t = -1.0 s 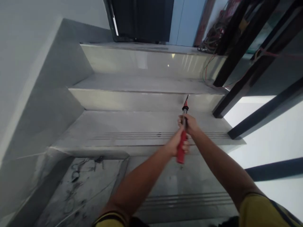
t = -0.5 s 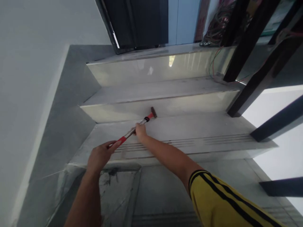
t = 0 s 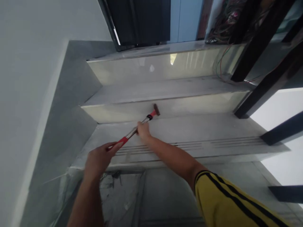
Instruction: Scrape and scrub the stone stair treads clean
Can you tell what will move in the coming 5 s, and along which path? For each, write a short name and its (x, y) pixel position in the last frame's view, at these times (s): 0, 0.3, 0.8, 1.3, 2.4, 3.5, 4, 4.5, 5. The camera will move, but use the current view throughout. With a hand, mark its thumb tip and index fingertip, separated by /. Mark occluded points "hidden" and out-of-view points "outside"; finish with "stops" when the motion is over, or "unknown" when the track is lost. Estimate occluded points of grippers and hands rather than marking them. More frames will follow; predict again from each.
red-handled scraper with metal shaft: (133, 132) (152, 127) (152, 130) (139, 130) (142, 129) (172, 131) (214, 128) (172, 135) (190, 154)
left hand: (121, 144)/(118, 146) (139, 137)/(137, 137) (142, 140)/(139, 141) (130, 139)/(126, 141) (133, 139)/(129, 141) (166, 151)/(161, 149) (205, 177)/(196, 166) (189, 172)/(186, 168) (200, 179)/(197, 168)
right hand: (138, 123)/(138, 125) (155, 120)/(155, 122) (155, 122)/(156, 123) (144, 119)/(145, 121) (146, 119)/(148, 120) unknown

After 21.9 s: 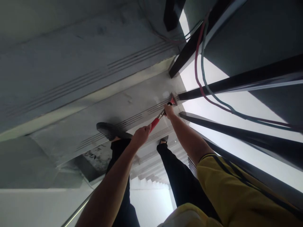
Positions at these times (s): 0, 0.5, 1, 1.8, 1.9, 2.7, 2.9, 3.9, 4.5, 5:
red-handled scraper with metal shaft: (160, 117) (162, 115) (174, 130) (180, 130) (179, 130) (180, 130) (178, 128) (182, 123) (182, 125) (182, 131)
right hand: (164, 107)/(164, 108) (166, 106)/(165, 108) (174, 123)/(172, 122) (177, 122)/(175, 124) (176, 123)/(175, 124) (174, 120)/(173, 123) (173, 120)/(172, 122) (176, 113)/(177, 116) (175, 111)/(175, 115) (177, 121)/(176, 125)

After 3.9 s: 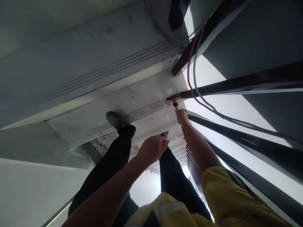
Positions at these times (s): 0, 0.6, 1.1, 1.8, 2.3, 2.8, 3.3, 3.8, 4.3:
red-handled scraper with metal shaft: (180, 120) (180, 121) (179, 127) (188, 123) (189, 123) (192, 118) (193, 117) (193, 114) hidden
right hand: (176, 110)/(176, 113) (174, 108)/(174, 112) (175, 118)/(175, 121) (184, 113)/(182, 116) (185, 112)/(185, 114) (187, 112)/(190, 108) (189, 111)/(190, 106) (189, 109)/(190, 106) unknown

